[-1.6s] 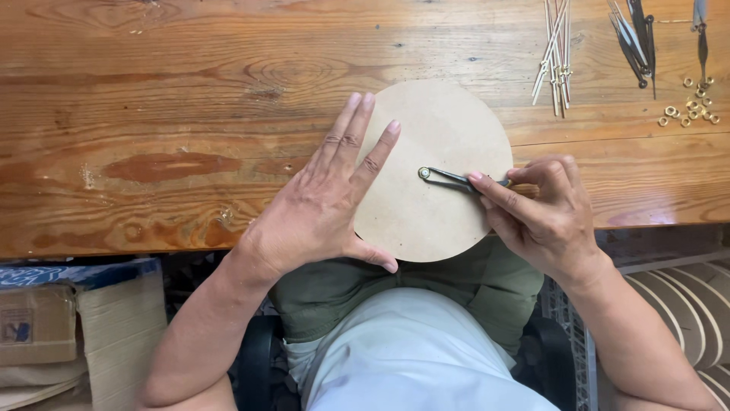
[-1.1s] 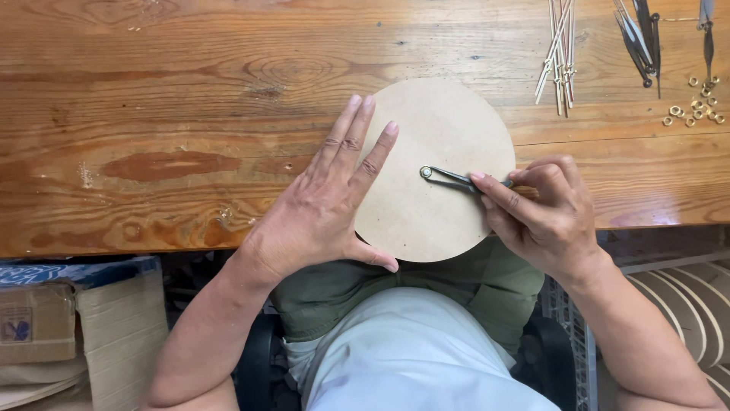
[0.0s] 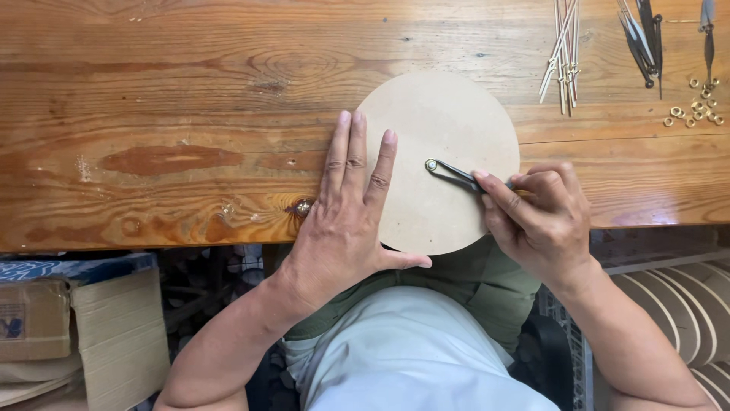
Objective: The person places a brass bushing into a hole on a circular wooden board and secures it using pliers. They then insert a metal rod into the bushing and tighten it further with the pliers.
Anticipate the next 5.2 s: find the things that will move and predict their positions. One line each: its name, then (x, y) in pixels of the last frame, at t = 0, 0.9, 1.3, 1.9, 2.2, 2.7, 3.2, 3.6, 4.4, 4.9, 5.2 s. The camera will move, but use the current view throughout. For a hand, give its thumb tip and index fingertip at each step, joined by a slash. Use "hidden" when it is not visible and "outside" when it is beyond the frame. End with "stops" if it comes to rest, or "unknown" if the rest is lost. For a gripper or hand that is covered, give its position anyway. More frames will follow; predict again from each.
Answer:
yellow-handled needle-nose pliers: (489, 188) (489, 187) (489, 186) (488, 186) (489, 185) (487, 186) (486, 187) (489, 178) stops
left hand: (435, 268)/(390, 135) (440, 262)/(374, 164) (402, 249)/(356, 137) (440, 254)/(359, 171) (406, 256)/(354, 127) (429, 255)/(357, 156) (449, 261)/(360, 179) (424, 258)/(355, 150) (421, 258)/(355, 147) (415, 259)/(357, 137) (414, 257)/(363, 139)
right hand: (488, 192)/(482, 176) (488, 189)/(482, 175) (488, 189)/(481, 176) (488, 188)/(482, 175) (487, 187)/(481, 175) (486, 190)/(481, 175) (486, 191)/(478, 176) (490, 186)/(478, 166) (488, 187)/(474, 164) stops

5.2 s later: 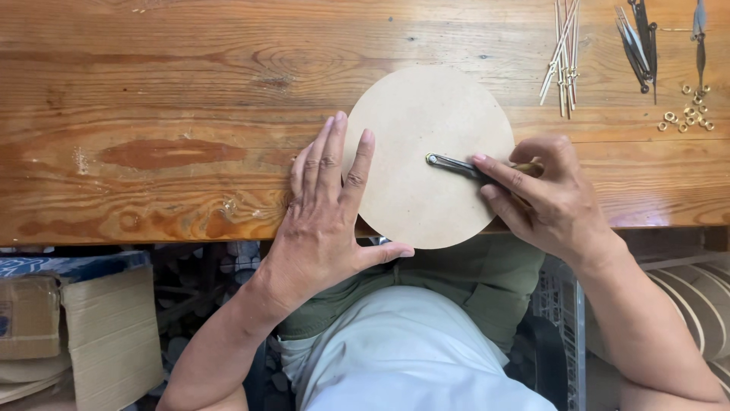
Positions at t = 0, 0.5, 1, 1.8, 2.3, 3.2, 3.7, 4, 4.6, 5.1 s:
left hand: (417, 254)/(370, 135) (462, 246)/(450, 162) (465, 250)/(451, 157) (465, 244)/(452, 159) (464, 243)/(450, 160) (466, 249)/(450, 158) (454, 264)/(448, 161) (456, 265)/(449, 163) (411, 260)/(377, 119) (427, 260)/(365, 127)
right hand: (484, 186)/(479, 158) (485, 185)/(481, 156) (493, 184)/(520, 187) (494, 177)/(526, 199) (495, 178)/(527, 195) (489, 187)/(506, 158) (485, 186)/(476, 161) (484, 185)/(473, 161) (487, 181)/(477, 161) (483, 185)/(473, 165)

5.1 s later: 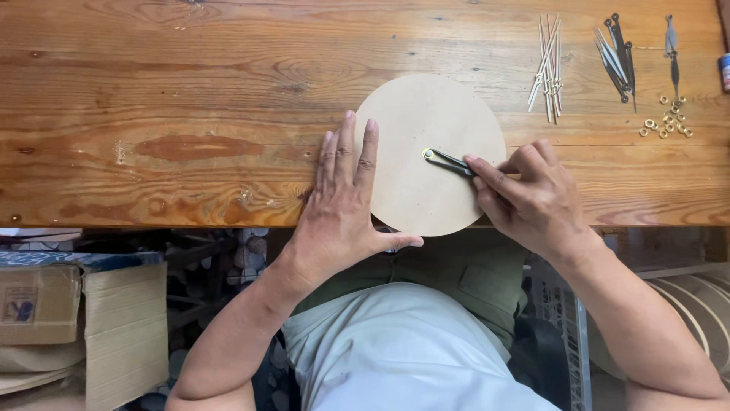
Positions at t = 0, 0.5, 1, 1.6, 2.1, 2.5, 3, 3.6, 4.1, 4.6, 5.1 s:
yellow-handled needle-nose pliers: (481, 174) (482, 174) (482, 173) (484, 175) (486, 174) (484, 176) (489, 174) (727, 165) (724, 158) (720, 148) (729, 154)
left hand: (426, 249)/(371, 123) (434, 258)/(370, 137) (425, 239)/(367, 140) (443, 247)/(377, 152) (407, 245)/(402, 103) (425, 246)/(393, 114) (432, 243)/(386, 118) (431, 240)/(396, 119) (431, 240)/(397, 122) (412, 240)/(384, 126) (400, 211)/(377, 130)
right hand: (478, 180)/(468, 161) (479, 178)/(469, 160) (481, 178)/(471, 160) (483, 179)/(472, 161) (481, 178)/(470, 158) (479, 180)/(470, 163) (485, 183)/(488, 154) (720, 165)/outside (715, 155)/outside (694, 153)/(720, 139) (493, 169)/(478, 151)

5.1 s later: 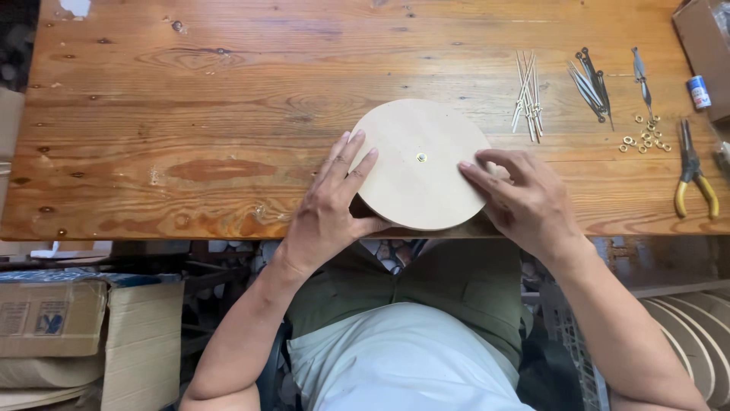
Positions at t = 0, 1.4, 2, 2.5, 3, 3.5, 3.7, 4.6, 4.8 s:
round wooden clock board: (421, 163) (422, 61) (422, 44) (409, 26) (419, 35) (419, 46) (416, 60) (408, 120) (408, 122)
left hand: (397, 223)/(374, 151) (396, 61)/(359, 39) (372, 47)/outside (334, 31)/(346, 10) (352, 31)/(363, 7) (339, 7)/(372, 16) (345, 12)/(371, 24) (350, 75)/(339, 95) (354, 77)/(343, 95)
right hand: (480, 183)/(463, 166) (478, 74)/(481, 57) (482, 76)/(486, 67) (487, 78)/(461, 61) (500, 55)/(509, 12) (505, 50)/(497, 35) (503, 52)/(493, 45) (476, 92)/(476, 95) (474, 95)/(476, 96)

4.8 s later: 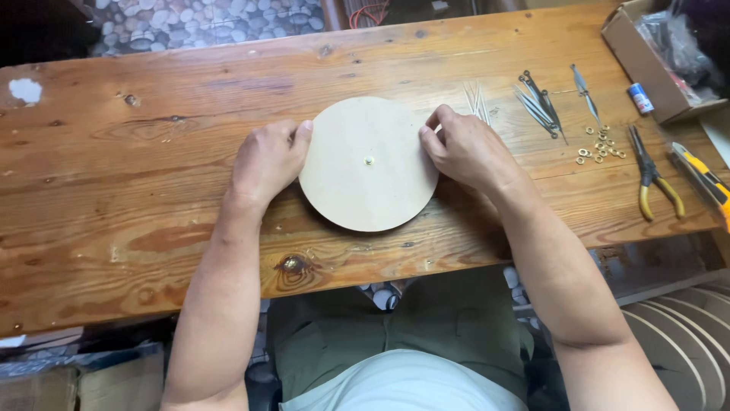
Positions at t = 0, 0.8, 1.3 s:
right hand: (426, 131)/(430, 130) (601, 80)/(599, 81) (587, 104)/(598, 105)

